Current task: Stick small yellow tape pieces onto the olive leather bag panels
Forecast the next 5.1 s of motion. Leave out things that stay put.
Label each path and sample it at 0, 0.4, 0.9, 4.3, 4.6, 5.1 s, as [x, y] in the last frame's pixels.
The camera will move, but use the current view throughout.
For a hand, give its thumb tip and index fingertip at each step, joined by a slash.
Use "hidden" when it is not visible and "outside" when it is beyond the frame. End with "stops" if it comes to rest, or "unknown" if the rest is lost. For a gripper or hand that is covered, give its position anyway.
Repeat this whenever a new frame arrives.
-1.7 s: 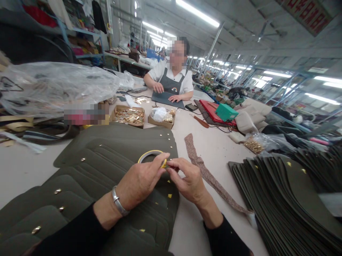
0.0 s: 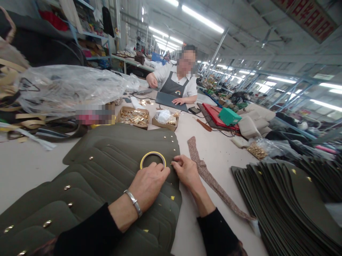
yellow tape roll: [153, 163] [154, 163] [140, 160] hidden hidden hidden
stack of olive leather panels: [96, 198] [96, 198] [96, 198] hidden hidden outside
left hand: [160, 176]/[164, 179] [160, 174]/[164, 178] [155, 171]/[158, 171] unknown

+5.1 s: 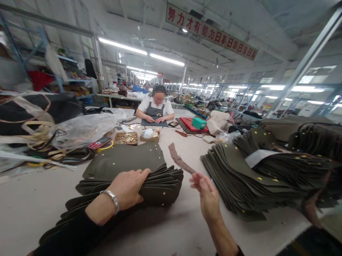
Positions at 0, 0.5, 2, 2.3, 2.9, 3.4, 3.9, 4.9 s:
stack of olive leather panels: [128, 193] [127, 195] [117, 163] [119, 153] [113, 167] [101, 187] [82, 218] [108, 191]
olive leather panel: hidden hidden hidden hidden [112, 175] [105, 202] [87, 236] [107, 207]
left hand: [139, 198]/[149, 177] [140, 204]/[154, 168] [120, 196]/[145, 175] [124, 182]/[145, 160] [128, 193]/[141, 164] [132, 204]/[141, 175] [115, 199]/[121, 184] unknown
right hand: [196, 182]/[190, 179] [180, 172]/[170, 167] [151, 167]/[146, 162] [153, 167]/[149, 159] [159, 158]/[156, 156] [142, 170]/[138, 163] [133, 196]/[130, 186] [137, 195]/[147, 176]

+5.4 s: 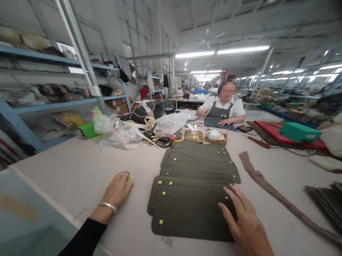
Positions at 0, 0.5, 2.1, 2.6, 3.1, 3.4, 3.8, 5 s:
yellow tape roll: [122, 178] [142, 181] hidden hidden [203, 186] [200, 196] stops
small yellow tape piece: hidden hidden hidden hidden [242, 211] [234, 224] [234, 228] [232, 224]
left hand: [131, 184]/[129, 179] [140, 191]/[141, 193] unknown
right hand: [223, 206]/[224, 190] [216, 238]/[213, 224] unknown

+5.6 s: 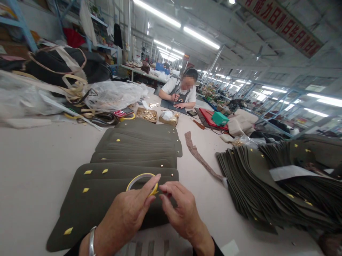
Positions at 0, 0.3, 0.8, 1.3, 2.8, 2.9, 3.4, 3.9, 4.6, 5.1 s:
yellow tape roll: [142, 185] [143, 187] [147, 188] [145, 188] [143, 186] [144, 189] [152, 197] [153, 191] [80, 171] [89, 170]
small yellow tape piece: [168, 207] [167, 216] [164, 238] stops
small yellow tape piece: hidden hidden [166, 192] [165, 185] [166, 204] stops
small yellow tape piece: hidden hidden hidden hidden hidden hidden [163, 207] [173, 189] [170, 189] [169, 189]
left hand: [152, 197]/[159, 177] [152, 202]/[159, 190] [156, 203]/[158, 213] [154, 205]/[156, 207] [151, 198]/[159, 186] [154, 200]/[159, 180] [160, 213]/[168, 200] [161, 206]/[166, 209] [94, 180]/[99, 173] [101, 178]/[108, 172]
right hand: [164, 197]/[159, 191] [162, 200]/[156, 204] [166, 191]/[167, 195] [168, 185]/[165, 189] [169, 195]/[165, 198] [171, 196]/[166, 193] [171, 209]/[163, 215] [175, 188]/[173, 193] [169, 195]/[171, 191] [168, 192]/[170, 191]

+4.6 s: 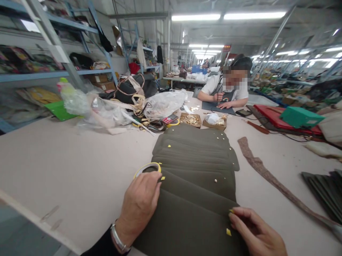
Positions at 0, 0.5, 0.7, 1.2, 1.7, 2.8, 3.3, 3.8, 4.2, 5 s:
yellow tape roll: [148, 172] [152, 171] [152, 168] [146, 168] [172, 192] [204, 230] [201, 223] [198, 218] [202, 214] [210, 217]
olive leather panel: [184, 228] [184, 228] [184, 228] [184, 228] [184, 228] outside outside [162, 255] [162, 247] [160, 222]
small yellow tape piece: [231, 211] [229, 210] [229, 210] [230, 211] [241, 213] [239, 247] [236, 249] [236, 249] [233, 245] hidden
left hand: [157, 182]/[160, 176] [160, 180]/[165, 176] [160, 180]/[163, 174] [149, 172]/[149, 164] [188, 220]/[189, 204] outside outside outside/[219, 251] [198, 239]/[223, 251] [225, 240]/[232, 215]
right hand: [231, 219]/[232, 214] [229, 216]/[230, 213] [228, 216]/[229, 213] [229, 217]/[230, 212] [245, 212]/[242, 211] [242, 245]/[244, 251] [241, 248]/[239, 255] outside [240, 247]/[235, 255] [240, 249]/[230, 239]

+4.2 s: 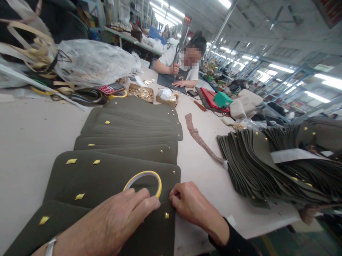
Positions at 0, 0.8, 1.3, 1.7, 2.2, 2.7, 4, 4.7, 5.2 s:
yellow tape roll: [143, 186] [146, 188] [145, 185] [155, 175] [148, 173] [146, 174] [154, 176] [144, 175] [140, 169]
olive leather panel: [94, 236] [93, 212] stops
left hand: [136, 210]/[158, 209] [158, 201]/[166, 179] [160, 199]/[165, 201] [165, 192]/[172, 193] [156, 191]/[162, 190] [154, 188]/[159, 191] [161, 189]/[168, 171] [157, 188]/[161, 193] [150, 185]/[155, 185]
right hand: [175, 197]/[170, 204] [170, 201]/[163, 198] [174, 197]/[168, 202] [178, 171]/[178, 175] [175, 173]/[172, 177] [177, 175]/[173, 177] [176, 184]/[170, 181] [167, 186]/[163, 192] [166, 172]/[165, 177]

